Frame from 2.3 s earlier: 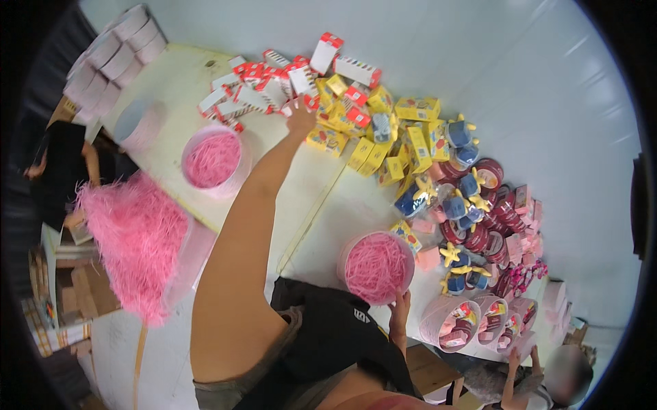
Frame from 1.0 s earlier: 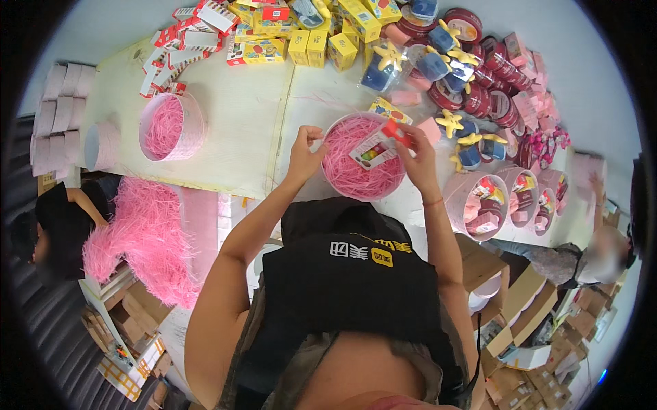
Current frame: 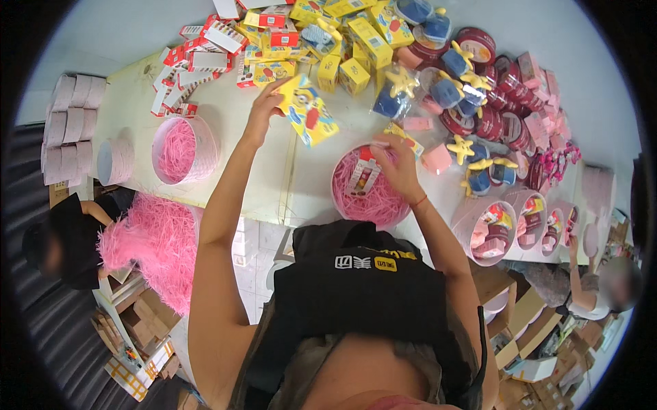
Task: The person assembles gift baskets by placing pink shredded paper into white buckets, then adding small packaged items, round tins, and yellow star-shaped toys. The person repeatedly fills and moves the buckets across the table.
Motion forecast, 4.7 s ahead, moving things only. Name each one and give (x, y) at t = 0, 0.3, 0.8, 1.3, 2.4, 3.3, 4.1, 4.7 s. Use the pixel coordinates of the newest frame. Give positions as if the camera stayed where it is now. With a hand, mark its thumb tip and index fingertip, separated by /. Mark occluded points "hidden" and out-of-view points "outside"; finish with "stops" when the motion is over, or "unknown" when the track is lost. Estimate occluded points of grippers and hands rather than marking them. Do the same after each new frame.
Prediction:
red and white carton: (363, 171) (372, 181) (372, 181) (372, 181) (371, 173) (360, 157) (365, 164) (365, 164)
yellow cartoon box: (307, 110) (390, 158) (402, 195) (395, 203) (392, 174) stops
yellow star toy with blue base: (461, 150) (461, 150) (461, 150) (461, 150) (461, 150) (452, 152) (365, 202) (359, 202)
left hand: (285, 95)/(291, 78) (367, 133)/(378, 113) (369, 191)/(386, 187) (368, 193)/(390, 221) (360, 177)/(365, 156) (393, 181)/(394, 156) (359, 204)/(369, 167) (347, 209)/(357, 188)
right hand: (376, 152)/(378, 136) (423, 159)/(405, 139) (423, 221)/(435, 168) (417, 203)/(423, 167) (409, 175)/(414, 165) (453, 156)/(461, 142) (371, 203)/(361, 187) (486, 135)/(489, 109)

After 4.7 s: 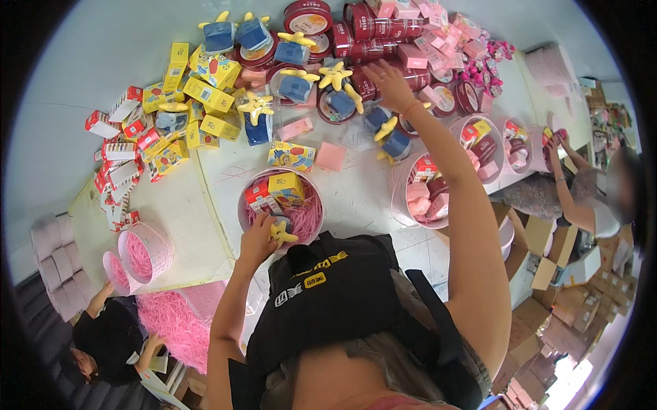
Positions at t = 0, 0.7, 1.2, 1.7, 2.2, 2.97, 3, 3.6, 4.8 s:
pale pink bucket with shredded paper: (280, 208) (280, 208) (280, 208) (280, 208) (280, 208) (287, 210) (287, 208) (282, 209) (324, 197)
yellow star toy with blue base: (281, 232) (285, 225) (292, 218) (290, 222) (282, 218) stops
round dark red tin: (370, 82) (330, 157) (302, 198) (304, 207) (303, 209) (304, 218) (303, 215) (296, 210) (459, 185)
left hand: (275, 242)/(274, 219) (275, 238)/(276, 218) (277, 235)/(277, 218) (274, 234)/(277, 221) (250, 229)/(237, 214) (257, 229)/(257, 221) (256, 229)/(256, 221) (263, 236)/(250, 217) (308, 224)/(301, 202)
right hand: (381, 94)/(367, 67) (340, 131)/(329, 145) (307, 217)/(301, 189) (295, 213)/(279, 200) (302, 213)/(295, 201) (311, 219)/(309, 212) (311, 219)/(309, 211) (295, 219)/(306, 182) (324, 250)/(324, 226)

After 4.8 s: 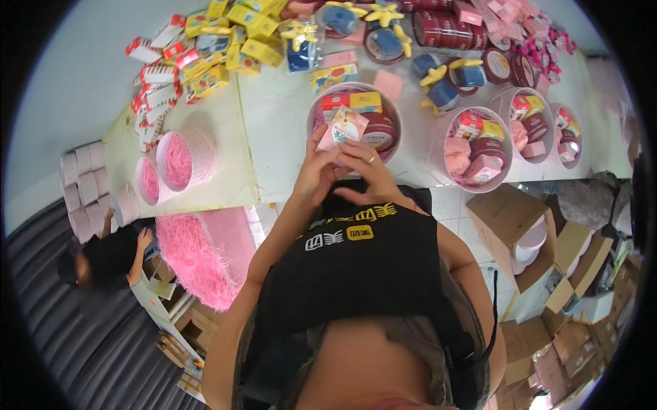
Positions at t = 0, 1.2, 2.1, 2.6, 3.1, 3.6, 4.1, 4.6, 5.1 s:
pale pink bucket with shredded paper: (354, 125) (352, 129) (458, 157) (501, 149) (518, 156) stops
yellow star toy with blue base: (314, 156) (314, 156) (314, 156) (314, 156) (437, 151) (435, 142) (441, 146) (454, 147) (458, 147)
small pink box: (344, 130) (358, 147) (358, 147) (358, 147) (475, 162) (466, 158) (461, 164) stops
pale pink bucket of gifts: (471, 150) (472, 147) (512, 157) (543, 160) stops
left hand: (332, 148)/(330, 128) (307, 135)/(297, 116) (409, 165)/(407, 139) (453, 142)/(455, 119) (454, 158)/(470, 135) (457, 136)/(473, 127) (465, 139)/(484, 145) (461, 151)/(473, 148) (459, 156)/(482, 137)
right hand: (344, 180)/(347, 151) (498, 169)/(522, 163) (539, 165)/(546, 150) (552, 185)/(561, 185) (481, 173)/(506, 164) (478, 164)/(497, 160) (476, 173)/(490, 168) (476, 172)/(490, 168) (473, 172)/(497, 160)

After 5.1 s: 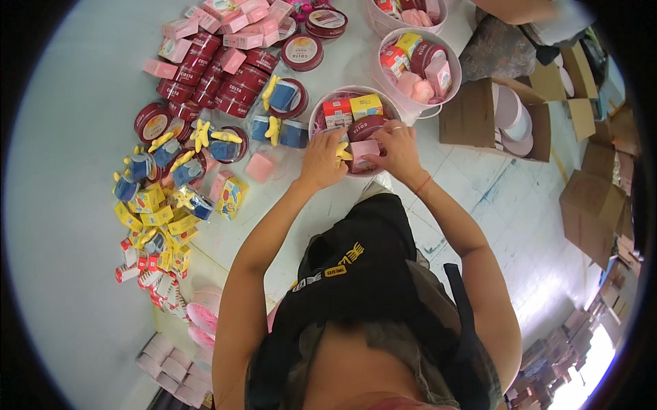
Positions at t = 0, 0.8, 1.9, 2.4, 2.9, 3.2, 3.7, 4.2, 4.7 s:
pale pink bucket with shredded paper: (355, 130) (360, 117) (357, 108) stops
yellow star toy with blue base: (341, 153) (340, 135) stops
small pink box: (364, 153) (381, 132) hidden hidden hidden hidden hidden hidden hidden
pale pink bucket of gifts: (417, 68) (413, 59) (378, 57) stops
pale pink bucket with shredded paper: (203, 311) (203, 311) (235, 274) (224, 280) (224, 280) (238, 261) (229, 267) stops
red and white carton: hidden hidden (164, 310) (162, 307) (199, 318) (203, 293) (209, 301) (209, 287) (205, 288)
yellow cartoon box: hidden hidden (178, 229) (178, 229) (178, 229) (178, 229) (178, 229) (182, 214) (203, 248)
left hand: (345, 160)/(343, 128) (350, 148)/(337, 139) (204, 271)/(194, 268) (171, 281)/(171, 287) (230, 297)/(219, 300) (226, 285)/(220, 283) (221, 279)/(206, 267) (224, 276)/(211, 267) (217, 272)/(201, 269)
right hand: (370, 157)/(376, 127) (432, 89)/(436, 77) (251, 238)/(254, 223) (231, 238)/(224, 226) (219, 293)/(210, 277) (212, 260)/(208, 250) (240, 260)/(242, 250) (195, 217)/(182, 203) (211, 238)/(207, 226)

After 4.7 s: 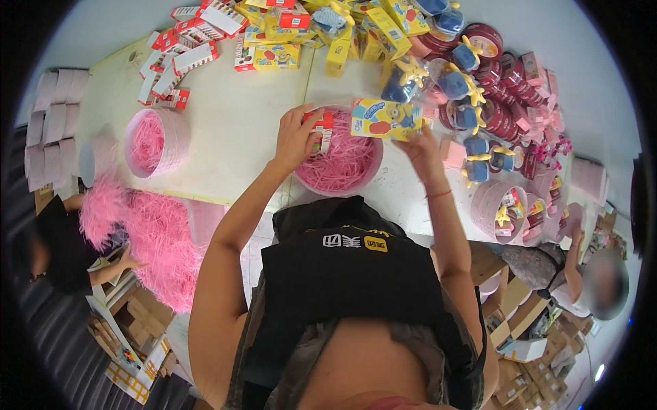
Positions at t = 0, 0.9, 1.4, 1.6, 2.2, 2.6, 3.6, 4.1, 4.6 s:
yellow cartoon box: (386, 120) (350, 133) (349, 133) (348, 134) (351, 136) (356, 131) stops
yellow star toy with blue base: (456, 83) (456, 83) (456, 83) (456, 83) (466, 86) (344, 151) (325, 164) (324, 169) (333, 155)
round dark red tin: hidden hidden hidden hidden hidden hidden (493, 116) (491, 116) (487, 157)
left hand: (318, 134)/(321, 110) (314, 135)/(319, 114) (324, 137)/(334, 112) (335, 155)/(350, 123) (347, 164)/(353, 126) (335, 142)/(333, 133) (310, 169)/(318, 149) (308, 176)/(317, 150) (316, 171)/(335, 155)
right hand: (410, 133)/(406, 117) (352, 143)/(367, 120) (355, 145)/(369, 126) (355, 143)/(368, 123) (452, 93)/(472, 86) (351, 175)/(357, 157) (472, 155)/(475, 152) (481, 126)/(487, 100) (509, 167)/(482, 146)

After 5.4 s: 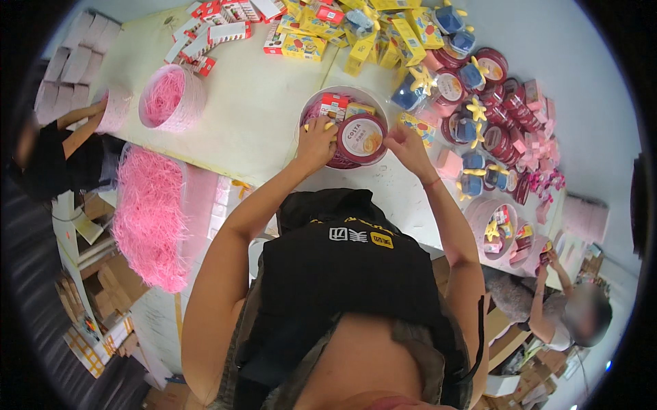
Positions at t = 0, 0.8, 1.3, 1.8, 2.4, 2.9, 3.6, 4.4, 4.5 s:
pale pink bucket with shredded paper: (345, 127) (345, 127) (342, 132) (340, 134) (379, 158) (404, 161) stops
yellow star toy with blue base: (321, 126) (327, 142) (330, 137) (333, 132) (405, 162) (405, 162) (384, 162) hidden hidden
round dark red tin: (361, 138) (367, 136) (347, 148) (351, 150) (391, 172) (417, 172) stops
small pink box: hidden hidden hidden hidden (531, 153) (482, 183) (405, 183) stops
left hand: (333, 143)/(335, 131) (321, 143)/(328, 141) (331, 161)/(342, 128) (340, 169)/(357, 130) (378, 188)/(400, 157) (418, 179)/(422, 149) (374, 171)/(385, 154) (379, 184)/(390, 161) (377, 182)/(388, 159)
right hand: (378, 142)/(384, 140) (372, 138)/(384, 117) (360, 152)/(370, 132) (474, 179)/(474, 179) (518, 153)/(524, 158) (483, 187)/(474, 188) (403, 178)/(405, 160) (401, 186)/(410, 173) (405, 186)/(415, 176)

